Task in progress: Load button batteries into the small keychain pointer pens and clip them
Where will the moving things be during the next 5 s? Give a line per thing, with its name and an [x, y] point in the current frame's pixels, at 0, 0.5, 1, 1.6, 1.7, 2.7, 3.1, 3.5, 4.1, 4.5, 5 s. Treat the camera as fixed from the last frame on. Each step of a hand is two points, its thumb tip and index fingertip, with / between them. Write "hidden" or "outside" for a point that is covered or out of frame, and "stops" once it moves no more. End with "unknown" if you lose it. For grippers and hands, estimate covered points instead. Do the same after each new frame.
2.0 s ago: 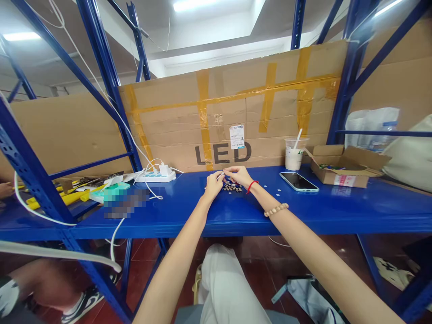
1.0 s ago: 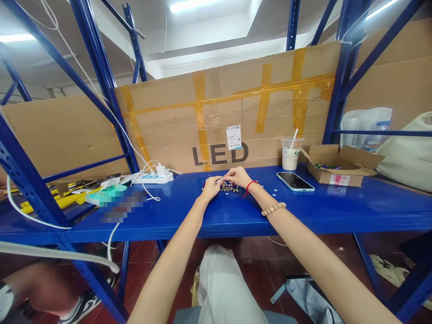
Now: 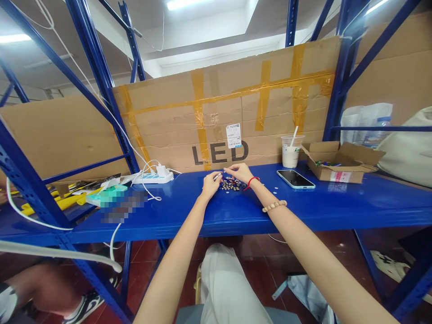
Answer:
silver pointer pen body: [217, 176] [214, 174] [216, 177] [217, 177] [219, 178] [222, 180] [215, 185] [216, 187] [221, 194] stops
small silver pen end cap: hidden hidden hidden hidden hidden [228, 172] [222, 177] [222, 181] [227, 191] stops
left hand: [221, 175]/[224, 173] [217, 173]/[220, 171] [219, 174]/[222, 173] [219, 175]/[223, 175] [222, 176]/[225, 177] [225, 178]/[228, 181] [221, 182]/[224, 185] [221, 185]/[225, 189] [224, 193]/[227, 199] stops
right hand: [224, 169]/[226, 172] [239, 179]/[241, 179] [235, 183]/[243, 183] [238, 180]/[238, 179] [234, 178]/[235, 177] [226, 168]/[227, 172] [222, 174]/[222, 178] [222, 179]/[223, 183] [228, 186]/[230, 195] [224, 189]/[229, 199] [226, 188]/[229, 197]

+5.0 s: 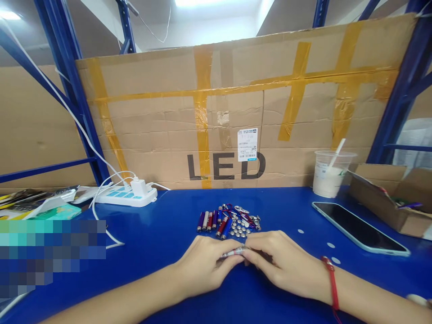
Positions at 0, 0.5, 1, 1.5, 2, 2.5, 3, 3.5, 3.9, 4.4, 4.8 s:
silver pointer pen body: [231, 253] [232, 248] [232, 245] [231, 248] [232, 249] [231, 245] [231, 244] [229, 242] [228, 240] stops
small silver pen end cap: [244, 250] [244, 247] [243, 245] [242, 246] [243, 243] [242, 243] [241, 237] [240, 236] stops
left hand: [239, 256]/[244, 262] [238, 251]/[244, 255] [237, 251]/[244, 238] [237, 250]/[244, 246] [238, 251]/[243, 247] [237, 247]/[245, 242] [236, 247]/[244, 238] [235, 246]/[240, 236] [233, 242]/[238, 237] [231, 241]/[237, 233] [232, 241]/[237, 233]
right hand: [242, 248]/[249, 268] [243, 244]/[250, 265] [241, 245]/[251, 267] [241, 243]/[249, 267] [242, 242]/[257, 269] [243, 236]/[252, 259] [243, 237]/[244, 249] [243, 235]/[242, 246] [241, 235]/[243, 244] [242, 234]/[242, 237] [242, 235]/[241, 238]

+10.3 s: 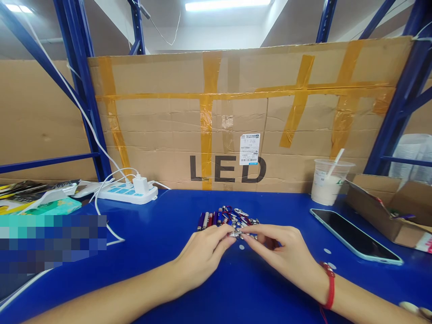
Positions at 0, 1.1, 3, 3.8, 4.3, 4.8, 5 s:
silver pointer pen body: [231, 234] [228, 234] [222, 230] [222, 231] [224, 229] [225, 233] [227, 242]
small silver pen end cap: [240, 232] [240, 231] hidden hidden [241, 212] [238, 232] [241, 242]
left hand: [231, 236]/[236, 240] [232, 236]/[236, 237] [229, 229]/[231, 230] [229, 232]/[232, 231] [230, 230]/[233, 230] [230, 234]/[237, 234] [233, 242]/[238, 245]

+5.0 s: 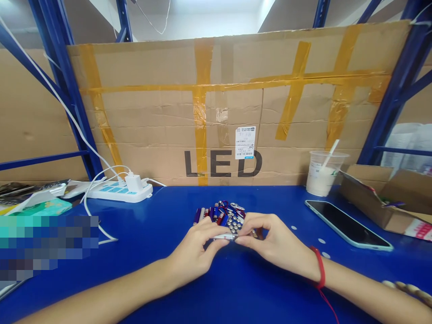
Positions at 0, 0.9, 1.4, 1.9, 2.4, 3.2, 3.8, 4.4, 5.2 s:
small silver pen end cap: [236, 237] [235, 240] [235, 235] [237, 231] [234, 228] [235, 236] [233, 247] [232, 239] [231, 235]
left hand: [227, 237]/[233, 239] [226, 240]/[233, 243] [225, 239]/[234, 235] [226, 236]/[235, 228] [225, 233]/[232, 227] [225, 238]/[234, 234] [226, 244]/[230, 249] [226, 239]/[235, 236] [225, 236]/[230, 235]
right hand: [233, 237]/[238, 244] [230, 243]/[240, 252] [232, 236]/[237, 240] [233, 230]/[240, 232] [233, 230]/[235, 228] [231, 236]/[236, 238] [229, 252]/[235, 252] [229, 236]/[237, 256] [230, 238]/[233, 237]

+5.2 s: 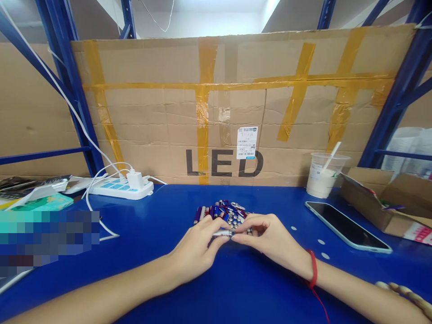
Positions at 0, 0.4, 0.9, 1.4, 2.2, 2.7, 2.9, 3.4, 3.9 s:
left hand: [226, 234]/[231, 233] [227, 238]/[232, 238] [227, 234]/[232, 231] [225, 233]/[232, 230] [227, 236]/[232, 234] [227, 237]/[230, 237] [228, 239]/[232, 238] [228, 240]/[233, 238] [228, 241]/[233, 242]

